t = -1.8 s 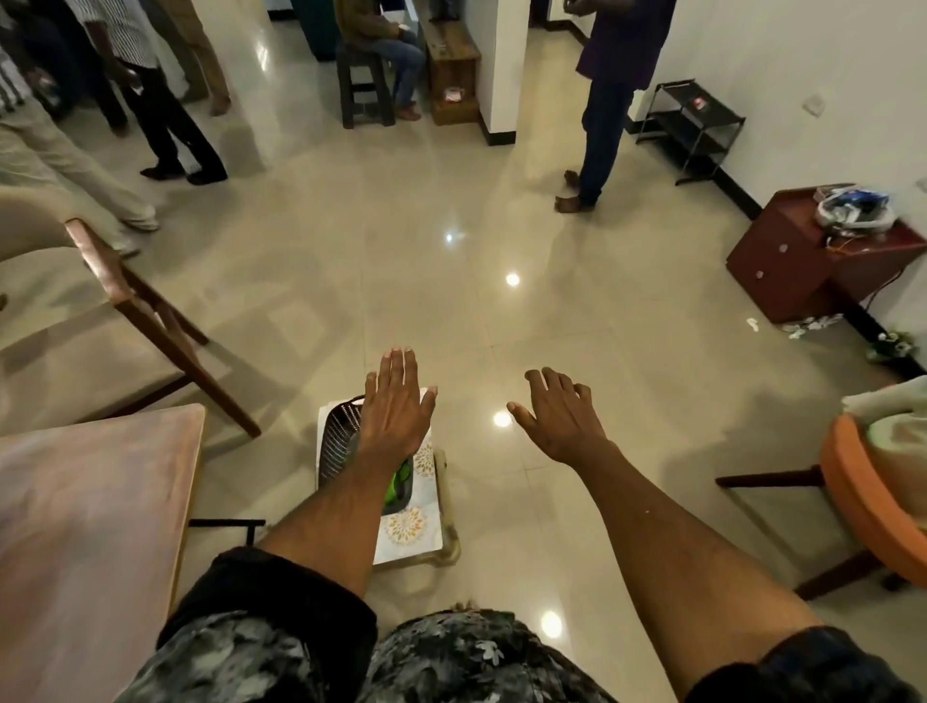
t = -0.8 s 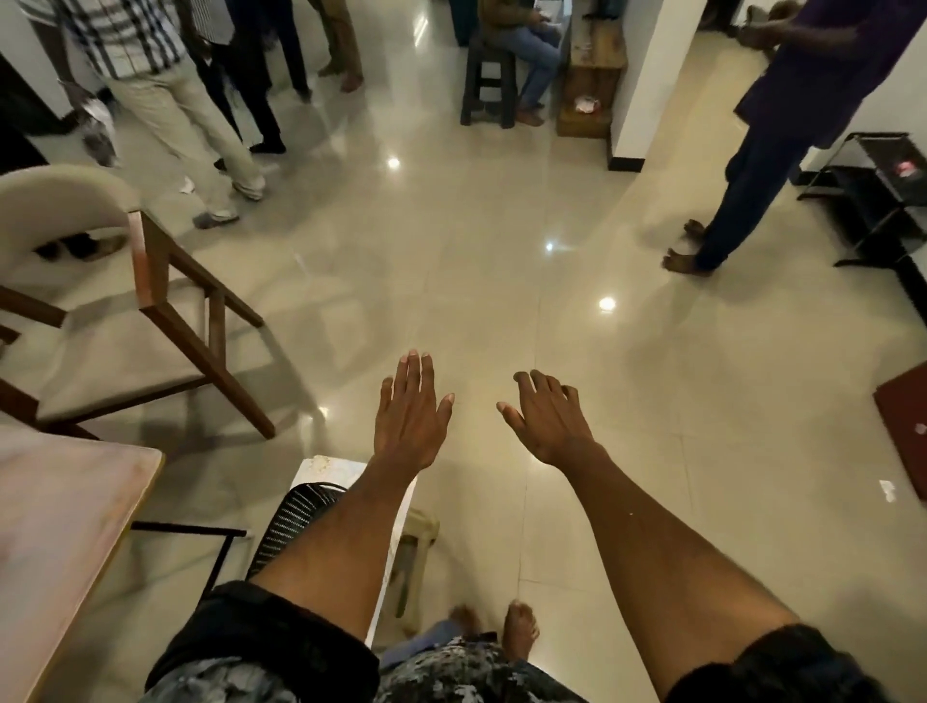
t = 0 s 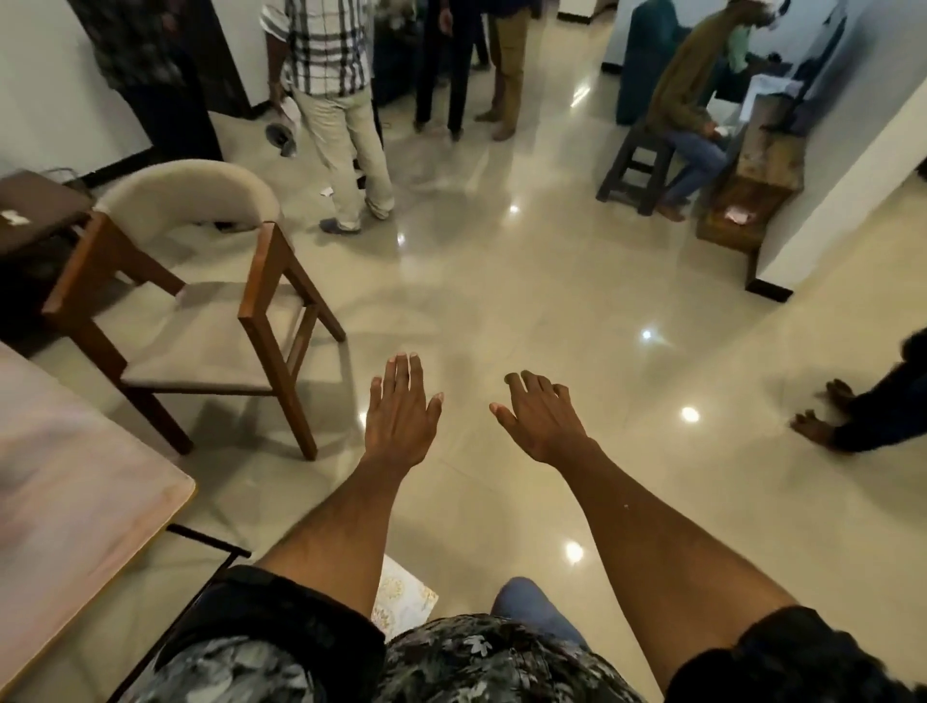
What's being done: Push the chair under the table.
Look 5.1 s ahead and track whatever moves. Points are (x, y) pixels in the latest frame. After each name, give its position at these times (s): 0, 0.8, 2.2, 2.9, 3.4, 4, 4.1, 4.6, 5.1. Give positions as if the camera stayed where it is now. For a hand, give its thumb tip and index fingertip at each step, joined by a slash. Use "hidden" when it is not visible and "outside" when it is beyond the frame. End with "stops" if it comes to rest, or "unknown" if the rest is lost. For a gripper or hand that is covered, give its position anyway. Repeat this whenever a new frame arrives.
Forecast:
left hand: (436, 390)/(410, 355) (441, 297)/(407, 277) (327, 222)/(294, 217) (268, 189)/(238, 188) (232, 180)/(201, 180) (199, 192)/(169, 201) (207, 193)/(178, 203) (254, 184)/(219, 199) (266, 189)/(230, 192)
right hand: (497, 401)/(512, 379) (499, 299)/(500, 289) (365, 205)/(362, 202) (304, 175)/(299, 172) (258, 162)/(250, 155) (216, 165)/(199, 164) (211, 166)/(194, 167) (214, 172)/(192, 180) (212, 161)/(184, 177)

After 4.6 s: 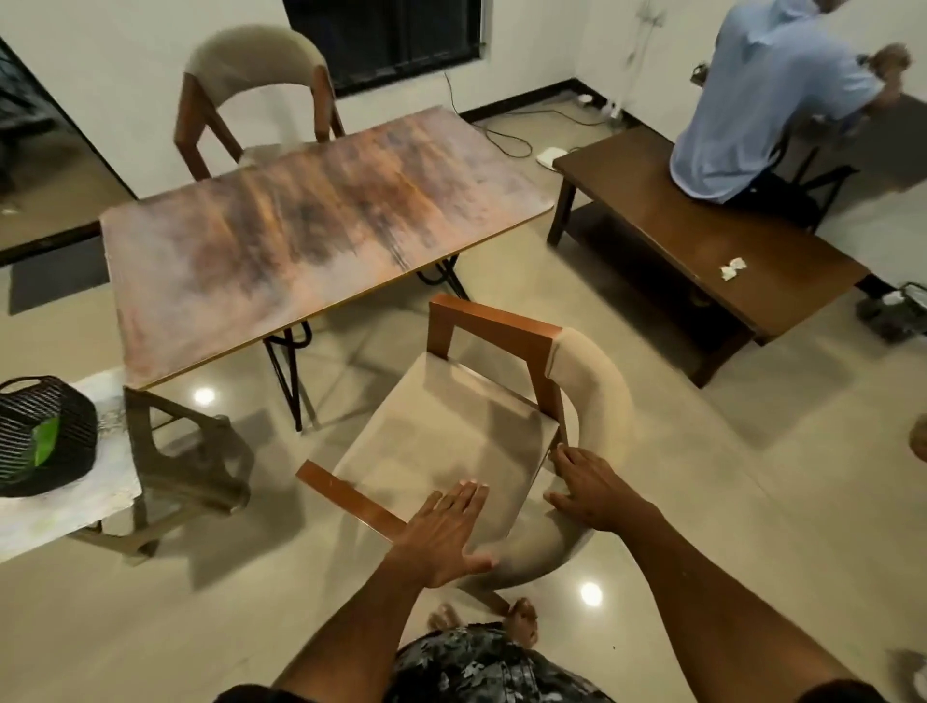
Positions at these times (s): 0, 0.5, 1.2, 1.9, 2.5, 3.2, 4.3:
wooden armchair with beige padding: (471, 449) (475, 449) (473, 452) (457, 442) (441, 441) (436, 418) (425, 396)
left hand: (495, 559)/(482, 484) (530, 582)/(533, 508) (533, 568)/(506, 527) (444, 540)/(439, 516) (474, 550)/(379, 514) (470, 494)/(394, 463) (436, 466)/(386, 435)
right hand: (543, 489)/(550, 451) (571, 492)/(570, 440) (621, 417)/(575, 396) (582, 444)/(571, 435) (549, 489)/(525, 438) (518, 462)/(502, 423) (493, 430)/(485, 382)

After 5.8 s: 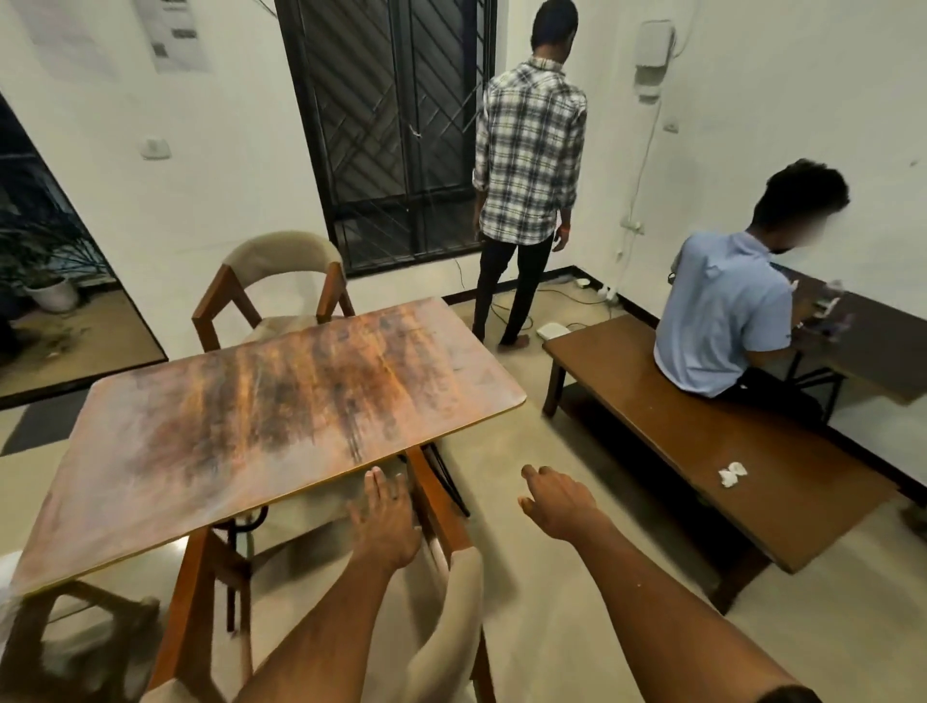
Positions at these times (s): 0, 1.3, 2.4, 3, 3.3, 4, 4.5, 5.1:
left hand: (418, 520)/(394, 467) (520, 390)/(492, 369) (502, 335)/(475, 327) (484, 316)/(459, 314) (483, 294)/(458, 293) (456, 260)/(435, 259) (435, 250)/(415, 250) (414, 242)/(395, 242)
right hand: (520, 494)/(529, 474) (567, 373)/(567, 362) (526, 315)/(520, 310) (500, 294)/(493, 291) (495, 276)/(488, 273) (474, 251)/(469, 252) (450, 237)/(445, 239) (422, 231)/(416, 234)

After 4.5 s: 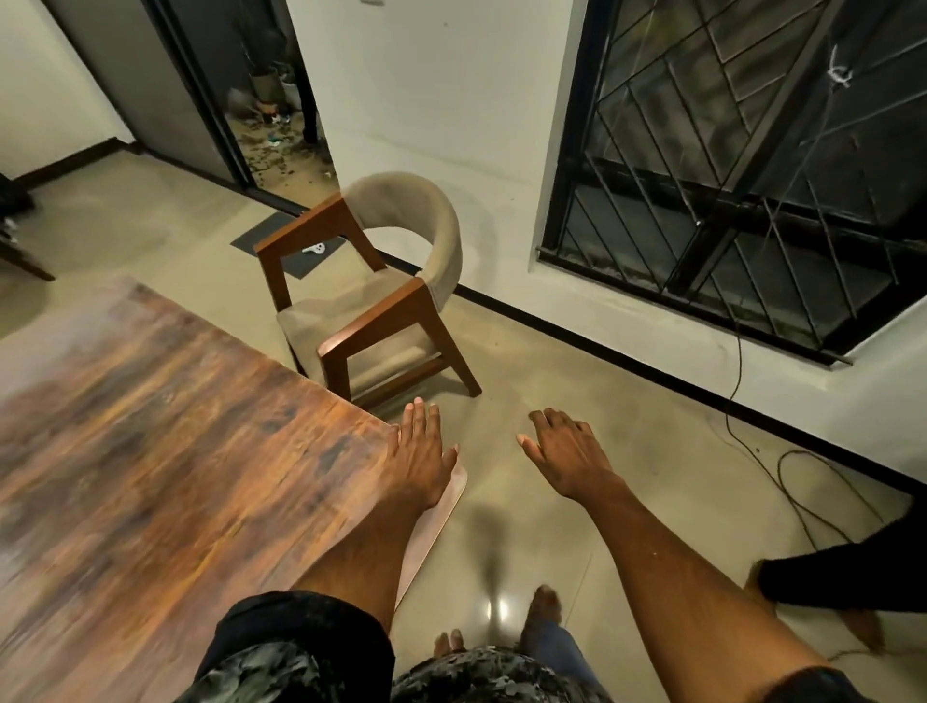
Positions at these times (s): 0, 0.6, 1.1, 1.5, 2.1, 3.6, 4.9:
left hand: (456, 441)/(430, 402) (476, 369)/(444, 343) (469, 310)/(440, 297) (457, 266)/(428, 256) (444, 221)/(413, 220) (459, 207)/(436, 230) (451, 220)/(437, 232)
right hand: (524, 434)/(535, 414) (528, 350)/(530, 341) (517, 292)/(515, 282) (496, 241)/(494, 233) (469, 195)/(463, 191) (443, 184)/(412, 192) (425, 187)/(406, 200)

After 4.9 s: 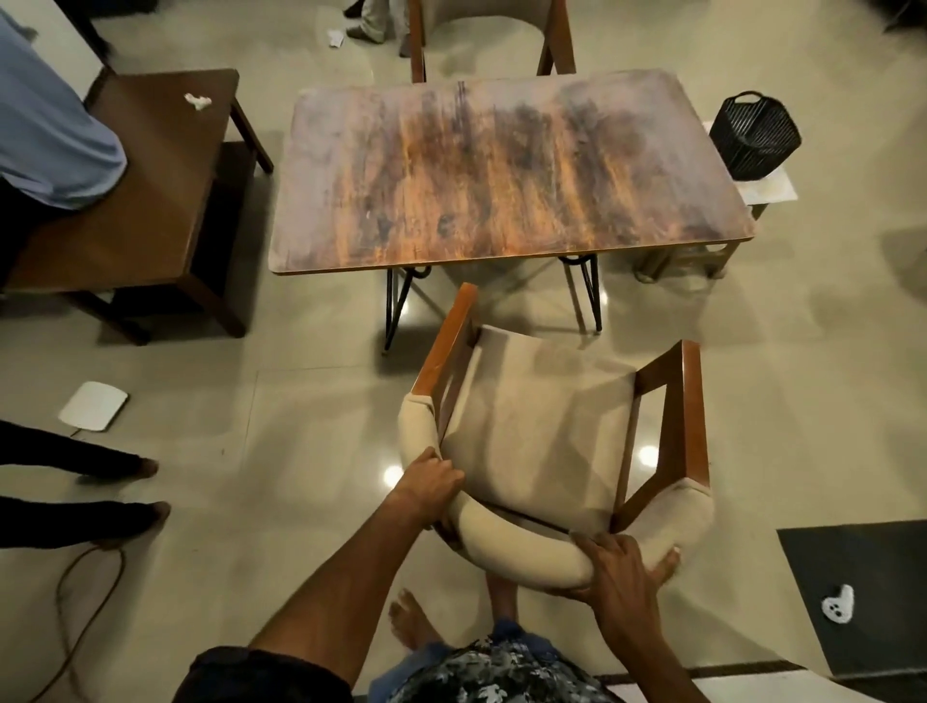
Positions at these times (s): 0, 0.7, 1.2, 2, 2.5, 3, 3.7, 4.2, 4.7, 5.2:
wooden armchair with beige padding: (550, 442) (525, 434) (530, 421) (533, 417) (533, 398) (540, 388) (539, 383) (537, 382) (532, 384) (531, 366)
left hand: (446, 516)/(453, 479) (497, 556)/(478, 502) (495, 530)/(471, 449) (546, 541)/(492, 453) (546, 508)/(501, 424) (560, 492)/(512, 411) (551, 485)/(509, 406) (542, 483)/(502, 403) (556, 462)/(519, 386) (611, 374)/(570, 322)
right hand: (558, 581)/(571, 534) (593, 601)/(596, 541) (600, 529)/(613, 460) (610, 530)/(618, 476) (616, 494)/(620, 444) (634, 472)/(629, 428) (617, 465)/(627, 418) (606, 464)/(617, 418) (640, 430)/(646, 408) (690, 367)/(690, 344)

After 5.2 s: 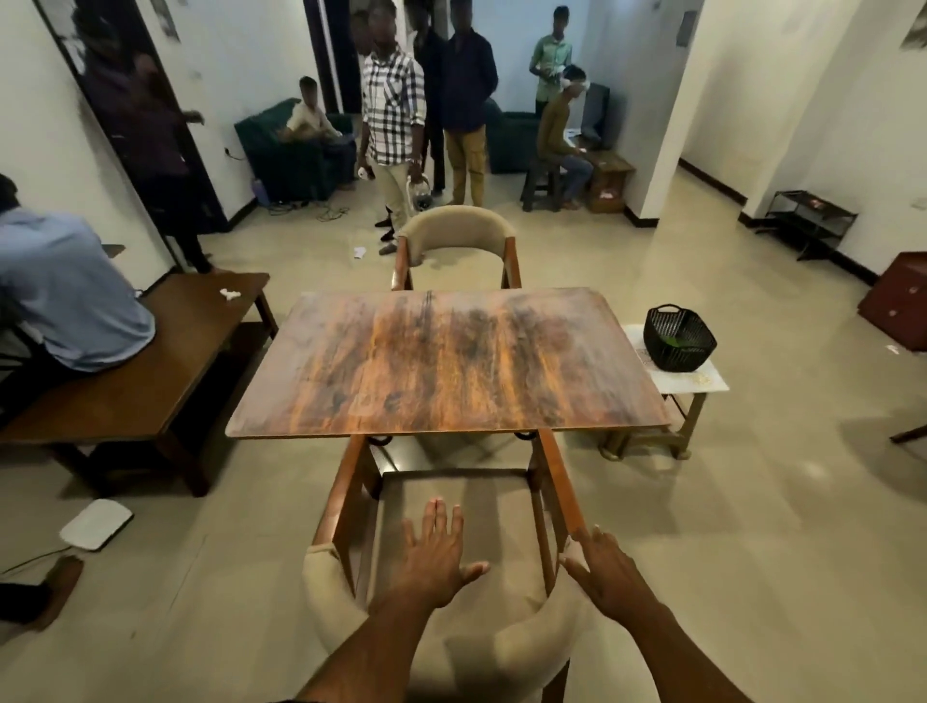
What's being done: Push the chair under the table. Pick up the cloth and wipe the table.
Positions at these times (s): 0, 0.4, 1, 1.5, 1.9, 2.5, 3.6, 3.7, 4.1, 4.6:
left hand: (485, 560)/(454, 501) (523, 523)/(486, 474) (573, 465)/(540, 421) (691, 433)/(656, 392) (730, 420)/(697, 382) (730, 367)/(701, 343) (722, 313)/(693, 300) (719, 310)/(691, 297) (720, 292)/(695, 283) (705, 302)/(682, 294)
right hand: (564, 555)/(572, 531) (592, 510)/(594, 487) (656, 465)/(659, 446) (754, 440)/(755, 423) (786, 421)/(787, 409) (785, 365)/(787, 354) (753, 317)/(753, 309) (748, 313)/(748, 307) (742, 292)/(743, 287) (713, 308)/(711, 306)

